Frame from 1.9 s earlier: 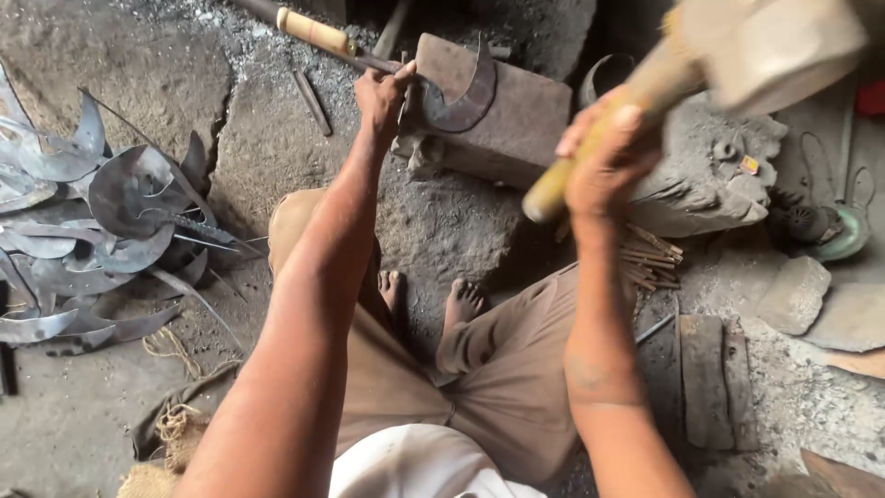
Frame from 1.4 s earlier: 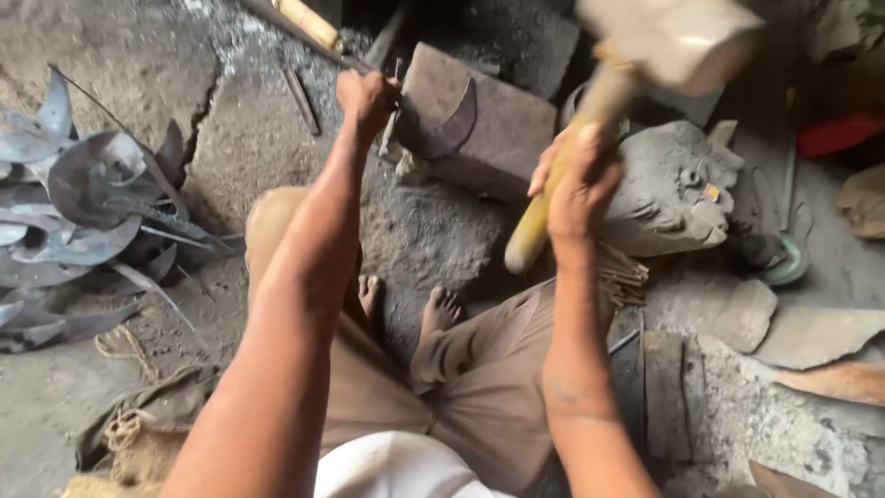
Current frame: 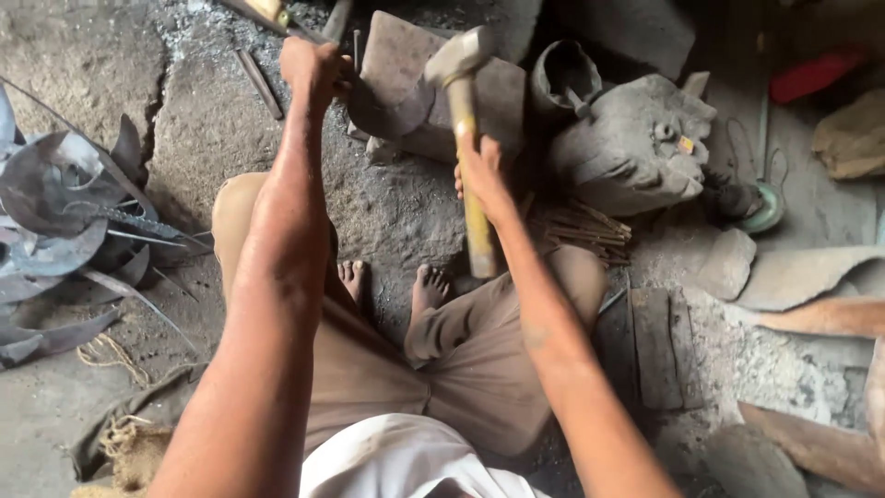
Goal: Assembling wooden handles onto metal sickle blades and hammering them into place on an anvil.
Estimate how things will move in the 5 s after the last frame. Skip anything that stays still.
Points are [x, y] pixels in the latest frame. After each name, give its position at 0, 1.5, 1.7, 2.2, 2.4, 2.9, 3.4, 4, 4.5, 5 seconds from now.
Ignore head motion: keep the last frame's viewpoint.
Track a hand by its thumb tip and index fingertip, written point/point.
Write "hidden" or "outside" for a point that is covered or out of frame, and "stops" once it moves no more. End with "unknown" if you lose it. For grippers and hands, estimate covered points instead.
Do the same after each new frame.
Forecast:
hammer with yellow handle: [466, 125] [519, 82] [471, 106] [478, 124] [460, 156] [472, 195] [472, 195] [482, 170] [503, 124] [472, 140]
sickle with wooden handle: [339, 76] [340, 68] [337, 70] [324, 60] [265, 69] [151, 297] [145, 393] [252, 399] [437, 256] [390, 288]
left hand: [335, 42]/[336, 51] [339, 49]/[338, 59] [344, 55]/[339, 66] [334, 46]/[317, 50] [291, 29]/[257, 26] [165, 230]/[174, 247] [142, 304]/[172, 296] [266, 255]/[294, 246] [395, 162]/[407, 189] [370, 188]/[371, 203]
right hand: [465, 131]/[461, 156] [515, 99]/[503, 119] [477, 114]/[478, 139] [467, 124]/[466, 154] [449, 133]/[455, 158] [517, 123]/[522, 125] [516, 142]/[522, 147] [466, 163]/[465, 165] [488, 180]/[507, 175] [467, 182]/[470, 180]

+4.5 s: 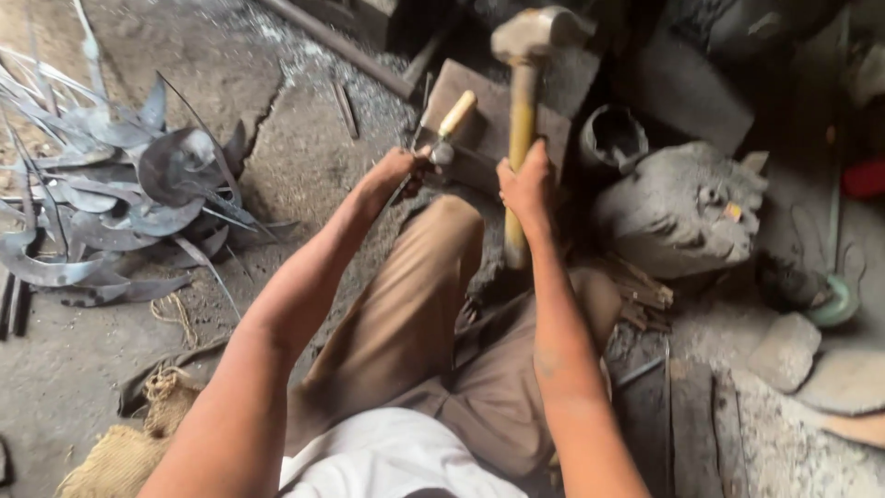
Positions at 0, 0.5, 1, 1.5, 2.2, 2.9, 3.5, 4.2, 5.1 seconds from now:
hammer with yellow handle: [523, 118] [506, 153] [508, 110] [508, 110] [508, 110] [508, 110] [487, 157] [491, 191] [596, 138]
sickle with wooden handle: [422, 159] [383, 191] [211, 296] outside hidden hidden outside hidden hidden
curved sickle blade with long tang: [177, 173] [177, 173] [177, 173] [177, 173] [177, 173] [167, 146] [299, 28] [443, 129] [469, 135]
left hand: [428, 146]/[435, 173] [403, 165]/[404, 184] [245, 270]/[241, 269] outside [271, 191]/[263, 189] [199, 157]/[213, 174] [282, 106]/[318, 135] [439, 155]/[451, 178] [457, 160]/[456, 186]
right hand: [501, 158]/[519, 156] [489, 172]/[493, 173] [524, 128]/[528, 129] [545, 104]/[548, 108] [530, 102]/[535, 105] [520, 112]/[523, 113] [474, 161]/[470, 173] [479, 177]/[482, 184] [536, 147]/[549, 146]

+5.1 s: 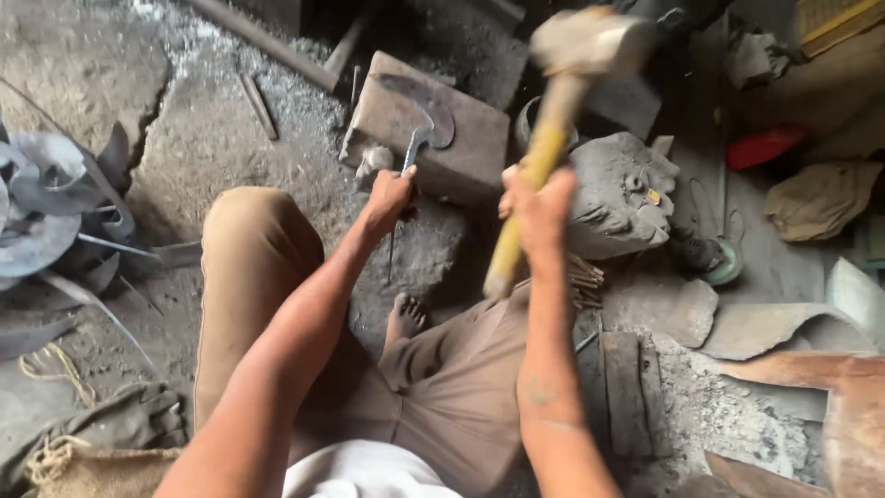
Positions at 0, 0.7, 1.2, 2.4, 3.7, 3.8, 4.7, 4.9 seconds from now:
hammer with yellow handle: [549, 136] [531, 178] [659, 131] [545, 142] [521, 167] [561, 160] [522, 177] [533, 174]
curved sickle blade with long tang: [419, 136] [428, 113] [437, 151] [425, 157] [420, 155] [421, 147] [416, 155] [413, 157]
left hand: [413, 167]/[415, 195] [420, 169]/[409, 181] [433, 183]/[435, 210] [435, 190]/[431, 214] [431, 182]/[430, 207] [429, 183]/[425, 207] [427, 185]/[427, 211] [423, 187]/[423, 211]
right hand: [509, 170]/[521, 167] [492, 205]/[505, 200] [554, 150]/[561, 161] [534, 154]/[541, 157] [481, 195]/[500, 191] [512, 169]/[527, 176] [490, 192]/[508, 194] [494, 188]/[512, 181]

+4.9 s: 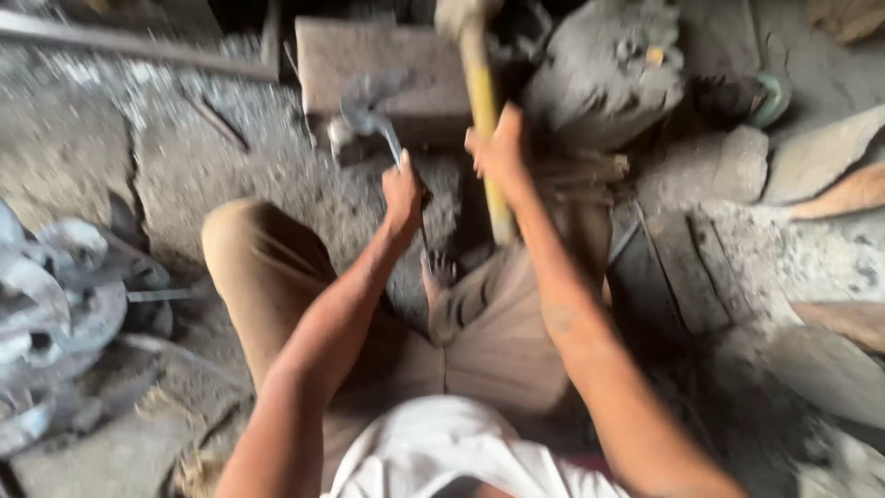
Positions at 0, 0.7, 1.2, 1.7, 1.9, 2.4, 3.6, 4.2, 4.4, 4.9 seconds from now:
hammer with yellow handle: [483, 100] [458, 111] [458, 148] [458, 148] [458, 148] [458, 148] [426, 54] [445, 144] [448, 150] [494, 148]
curved sickle blade with long tang: [384, 127] [368, 104] [396, 93] [390, 120] [370, 153] [344, 129] [357, 108] [350, 127] [365, 138] [362, 169]
left hand: [404, 154]/[414, 178] [390, 143]/[397, 166] [397, 146]/[408, 157] [229, 130]/[266, 129] [287, 134]/[293, 136] [324, 146]/[331, 150] [348, 141]/[350, 154] [341, 170]/[339, 141] [344, 184]/[326, 157] [347, 201]/[348, 193]
right hand: [470, 127]/[486, 111] [446, 152]/[456, 149] [409, 150]/[407, 138] [408, 163]/[413, 152] [416, 185]/[413, 163] [451, 119]/[464, 92] [456, 76]/[461, 54] [445, 162]/[457, 151] [443, 161]/[455, 150] [458, 115]/[476, 122]

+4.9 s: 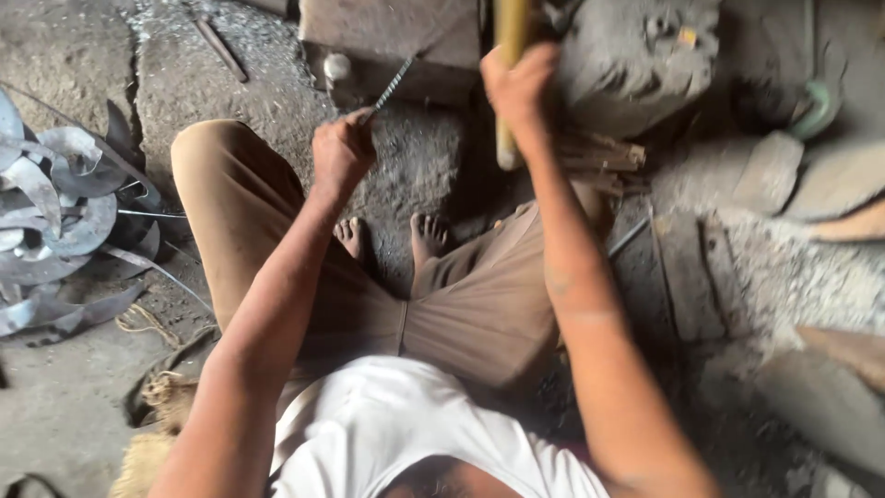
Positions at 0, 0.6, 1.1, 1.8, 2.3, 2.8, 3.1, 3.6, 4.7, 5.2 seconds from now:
hammer with yellow handle: [512, 41] [507, 55] [505, 76] [552, 123] stops
curved sickle blade with long tang: [387, 91] [382, 104] [352, 92] [268, 172] [316, 161] [419, 156] [476, 196] [484, 209] [464, 175] [381, 112]
short wooden handle: hidden hidden hidden hidden [579, 270] [670, 192] [733, 125] [716, 93] [647, 38] [437, 29]
left hand: [368, 120]/[370, 113] [357, 128]/[352, 138] [318, 143]/[330, 125] [235, 155]/[262, 164] [303, 133]/[305, 144] [380, 173]/[382, 184] [409, 215]/[408, 231] [424, 225]/[418, 241] [402, 206]/[412, 196] [437, 20]/outside
right hand: [489, 55]/[505, 65] [482, 76]/[498, 63] [437, 77]/[446, 71] [589, 273]/[596, 262] [576, 280]/[583, 270] [685, 199]/[692, 181] [819, 72]/[800, 77] [802, 40]/[773, 60] outside [413, 58]/[419, 49]

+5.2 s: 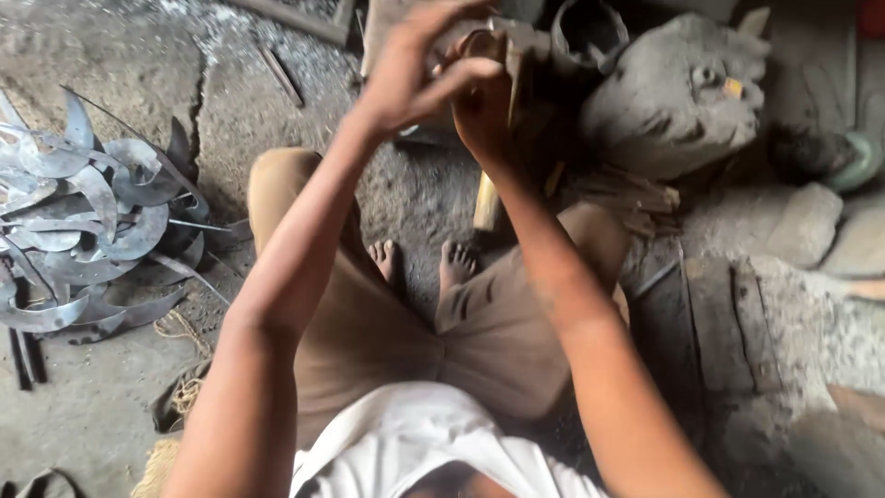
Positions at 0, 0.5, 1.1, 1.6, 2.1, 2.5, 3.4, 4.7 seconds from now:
hammer with yellow handle: [495, 173] [500, 113] [624, 33] [568, 92] [515, 131] [549, 57] [521, 93] [506, 191]
curved sickle blade with long tang: [412, 130] [419, 118] [429, 100] [433, 107] hidden hidden hidden hidden
short wooden handle: [478, 55] [490, 37] [481, 16] [485, 43] [486, 60] [483, 51] [477, 58] [453, 68]
left hand: [488, 54]/[476, 16] [536, 49]/[500, 42] [519, 35]/[485, 49] [516, 55]/[488, 60] [509, 72]/[492, 76] [508, 69]/[483, 77] [496, 77]/[479, 83] [477, 77]/[458, 86]
right hand: [451, 81]/[458, 72] [515, 79]/[496, 101] [650, 11]/[626, 3] [601, 35]/[590, 46] [516, 85]/[534, 91] [577, 61]/[581, 58] [545, 63]/[550, 84] [506, 155]/[519, 163]

